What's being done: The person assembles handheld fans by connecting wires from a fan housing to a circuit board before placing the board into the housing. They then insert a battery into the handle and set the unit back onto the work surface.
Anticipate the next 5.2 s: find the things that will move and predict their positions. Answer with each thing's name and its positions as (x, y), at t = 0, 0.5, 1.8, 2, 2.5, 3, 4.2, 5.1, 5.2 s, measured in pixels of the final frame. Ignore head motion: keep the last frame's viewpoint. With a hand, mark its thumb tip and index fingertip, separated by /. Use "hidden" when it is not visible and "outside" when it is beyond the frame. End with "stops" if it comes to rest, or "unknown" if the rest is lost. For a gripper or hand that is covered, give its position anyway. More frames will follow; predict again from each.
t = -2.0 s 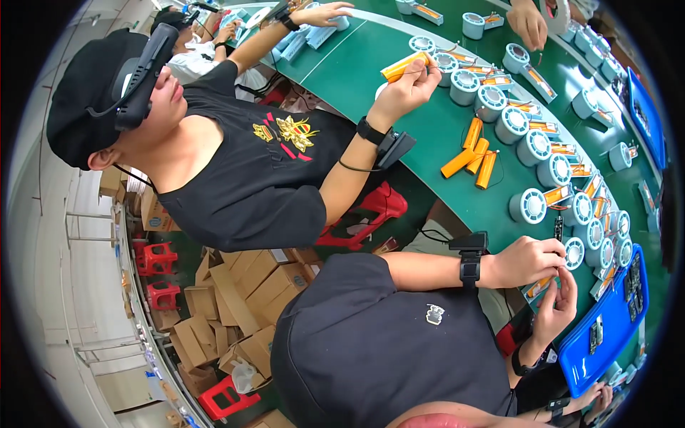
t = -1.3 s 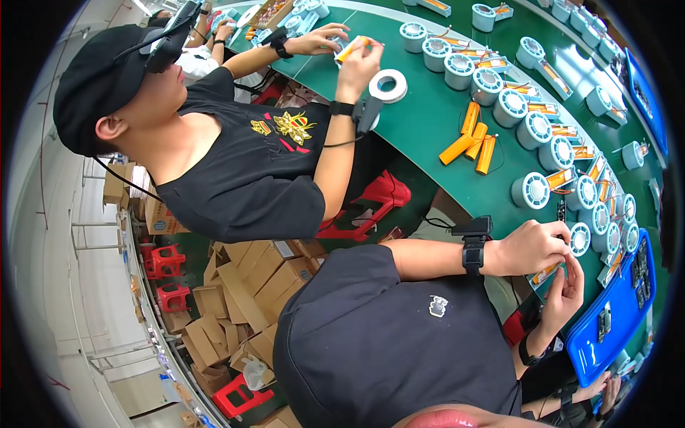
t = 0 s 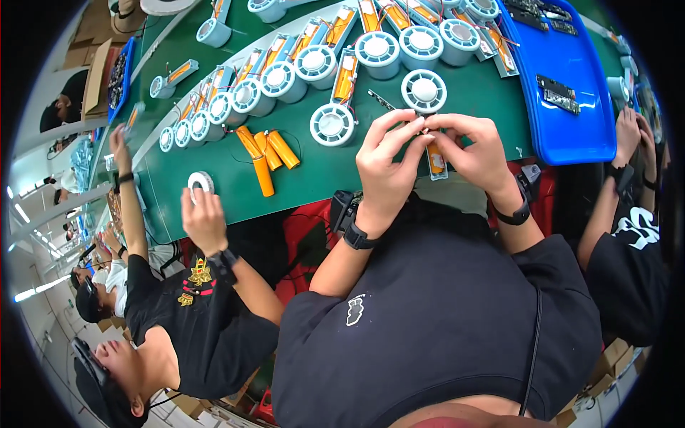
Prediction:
narrow black circuit board: (390, 106) (394, 106) (410, 96) (414, 91) (414, 95) (410, 98) (418, 100) (464, 111) (466, 109)
left hand: (425, 137)/(422, 117) (427, 144)/(426, 121) (438, 136)/(438, 125) unknown
right hand: (435, 136)/(426, 123) (439, 130)/(432, 124) (451, 122)/(452, 122) (451, 122)/(452, 121) (452, 120)/(448, 116) (462, 114)/(450, 107) (466, 108)/(457, 110) (474, 113)/(470, 119) (470, 111)/(473, 120)

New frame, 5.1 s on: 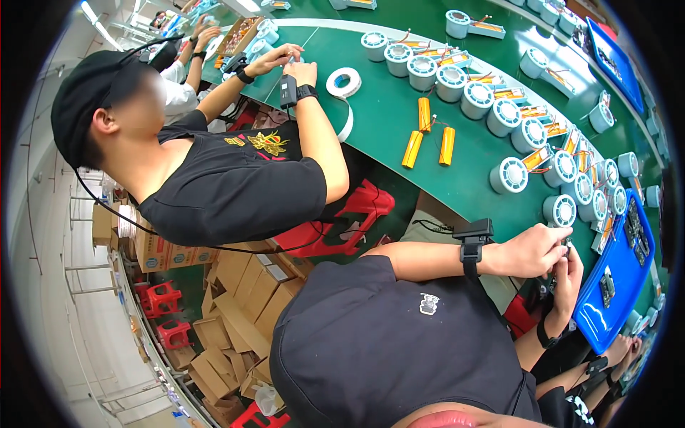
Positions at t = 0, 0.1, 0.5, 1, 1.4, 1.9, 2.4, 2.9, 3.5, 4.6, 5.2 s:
light blue handheld fan housing: (560, 217) (560, 217) (557, 231) (563, 224) (564, 224) (555, 217) (563, 220) (561, 222) (563, 225) (540, 52) outside
narrow black circuit board: (564, 244) (565, 245) (561, 255) (571, 240) (565, 243) (566, 251) (568, 252) (564, 252) (559, 262) (522, 45) outside
light blue fan housing with orange battery: hidden hidden hidden (408, 1) (408, 1) (408, 1) (408, 1) (408, 1) (408, 1) (408, 1) (653, 155)
left hand: (558, 262)/(569, 242) (559, 254)/(572, 232) (553, 245)/(562, 239) (562, 243)/(562, 236) (555, 237)/(555, 233) (550, 248)/(552, 238) (552, 239)/(554, 232) (552, 245)/(552, 236) (549, 244)/(550, 236) (536, 49)/(531, 42) (614, 135)/(622, 135)
right hand: (566, 251)/(557, 253) (563, 248)/(557, 255) (561, 257)/(564, 263) (567, 242)/(569, 236) (562, 247)/(560, 240) (561, 251)/(565, 241) (561, 251)/(571, 240) (557, 253)/(565, 239) (560, 266)/(562, 251) (556, 265)/(555, 256) (552, 270)/(552, 264)

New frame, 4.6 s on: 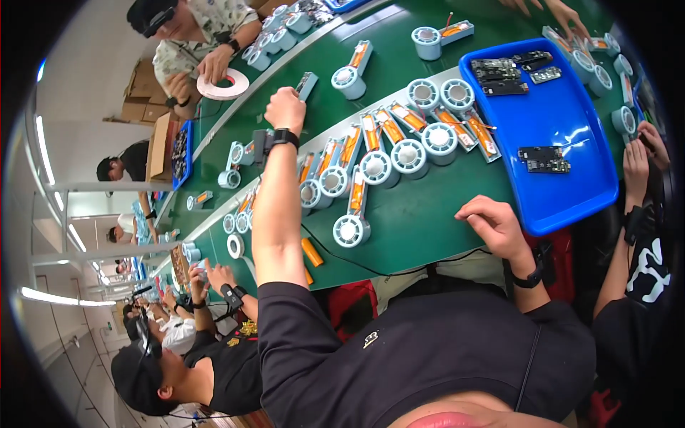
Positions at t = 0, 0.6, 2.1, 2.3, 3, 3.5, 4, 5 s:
light blue handheld fan housing: (296, 98) (221, 158) (221, 158) (221, 158) (221, 158) hidden hidden hidden
narrow black circuit board: (305, 87) (235, 128) (235, 128) (235, 128) hidden hidden hidden hidden
light blue fan housing with orange battery: (351, 75) (409, 26) (264, 146) (264, 146) (264, 146) (264, 146) hidden hidden
light blue fan housing with orange battery: hidden hidden (216, 201) (223, 198) (375, 236) (449, 205) (408, 207) (408, 208)
orange cylindrical battery: (311, 253) (311, 253) (311, 253) (311, 253) (311, 253) (311, 253) (281, 246) (277, 245)
left hand: (301, 90)/(295, 88) (416, 38)/(422, 25) (221, 204)/(216, 213) (229, 200)/(229, 207) (384, 244)/(367, 209) (359, 262)/(347, 245) (299, 245)/(282, 239) (364, 246)/(363, 241)
right hand: (473, 218)/(464, 216) (473, 228)/(465, 227) (485, 211)/(477, 212) (487, 208)/(479, 208) (484, 215)/(475, 204) (477, 222)/(475, 204) (434, 235)/(435, 211) (547, 148)/(548, 136)

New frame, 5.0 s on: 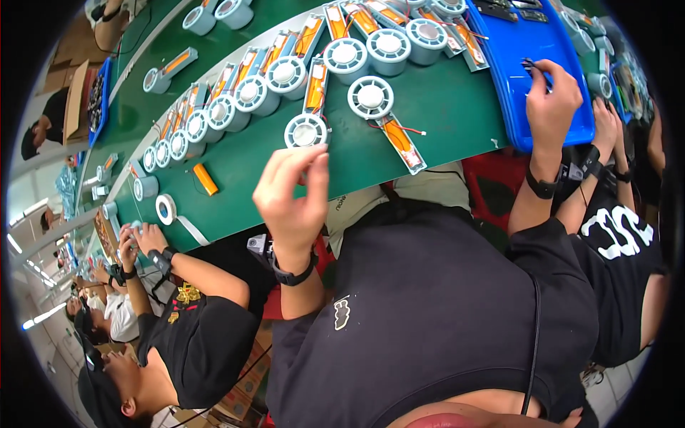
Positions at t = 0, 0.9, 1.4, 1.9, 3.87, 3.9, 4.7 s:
narrow black circuit board: (532, 70) (345, 168) (368, 145) (383, 132) (389, 128) (387, 127) (395, 127)
left hand: (325, 156)/(324, 148) (360, 162)/(344, 147) (375, 148)/(363, 138) (379, 135)/(374, 126) (390, 129)/(387, 125) stops
right hand: (529, 71)/(531, 60) (398, 151)/(382, 144) (389, 137)/(377, 131) (399, 128)/(392, 122) (401, 121)/(401, 119) (401, 120)/(401, 118) (409, 113)/(413, 112)

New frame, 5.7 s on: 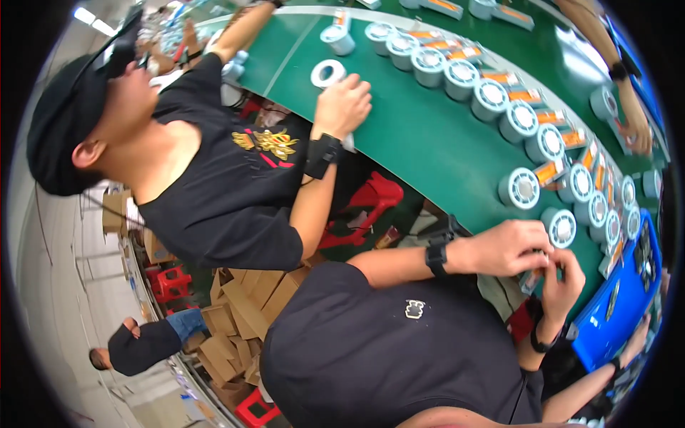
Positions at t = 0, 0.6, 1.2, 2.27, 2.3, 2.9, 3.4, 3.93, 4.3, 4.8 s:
narrow black circuit board: (538, 257) (519, 249) (532, 245) (534, 251) (533, 251) (516, 244) (530, 233) (532, 220) stops
left hand: (542, 262)/(545, 254) (518, 263)/(535, 248) (527, 258)/(544, 240) (532, 260)/(548, 252) (530, 259)/(546, 250) (524, 268)/(538, 253) (532, 270)/(548, 255) (520, 253)/(536, 244) (520, 251)/(536, 243) (525, 253)/(538, 248)
right hand: (548, 258)/(551, 257) (542, 257)/(555, 248) (538, 254)/(545, 248) (538, 260)/(541, 253) (538, 260)/(540, 253) (544, 238)/(555, 232) (549, 256)/(553, 252) (535, 255)/(540, 248) (535, 258)/(538, 250) (534, 265)/(537, 255)

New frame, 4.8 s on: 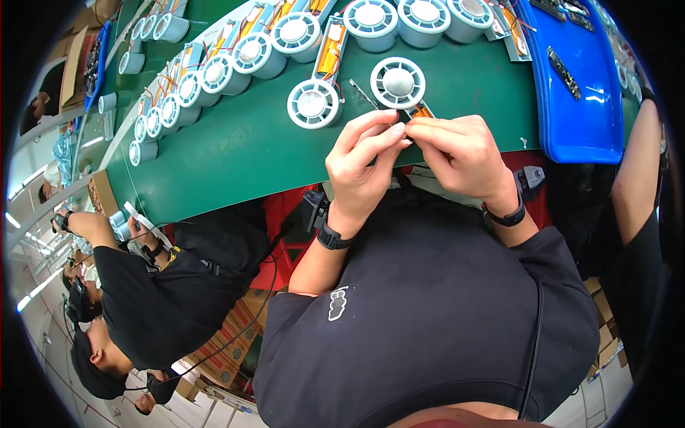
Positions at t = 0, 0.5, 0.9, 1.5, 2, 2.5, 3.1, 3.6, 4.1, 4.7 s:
light blue fan housing with orange battery: (404, 93) (404, 93) (404, 93) (418, 115) (422, 108) (414, 104) (412, 97) (412, 96) (410, 96) (414, 100)
narrow black circuit board: (369, 101) (379, 96) (414, 135) (469, 135) (463, 94) (450, 114) (456, 115) (458, 124) (456, 129) (459, 115)
left hand: (403, 138)/(404, 125) (416, 140)/(414, 125) (431, 138)/(426, 114) (439, 117)/(450, 100) (436, 111)/(438, 104) (427, 119)/(432, 109) (422, 111)/(433, 103) (437, 119)/(450, 112) (445, 131)/(446, 119) (439, 111)/(438, 103)
right hand: (423, 140)/(411, 131) (437, 132)/(420, 127) (455, 124)/(452, 119) (458, 147)/(457, 133) (463, 97)/(462, 87) (447, 124)/(443, 110) (466, 135)/(472, 119) (461, 127)/(466, 108) (467, 134)/(474, 129) (467, 121)/(476, 120)

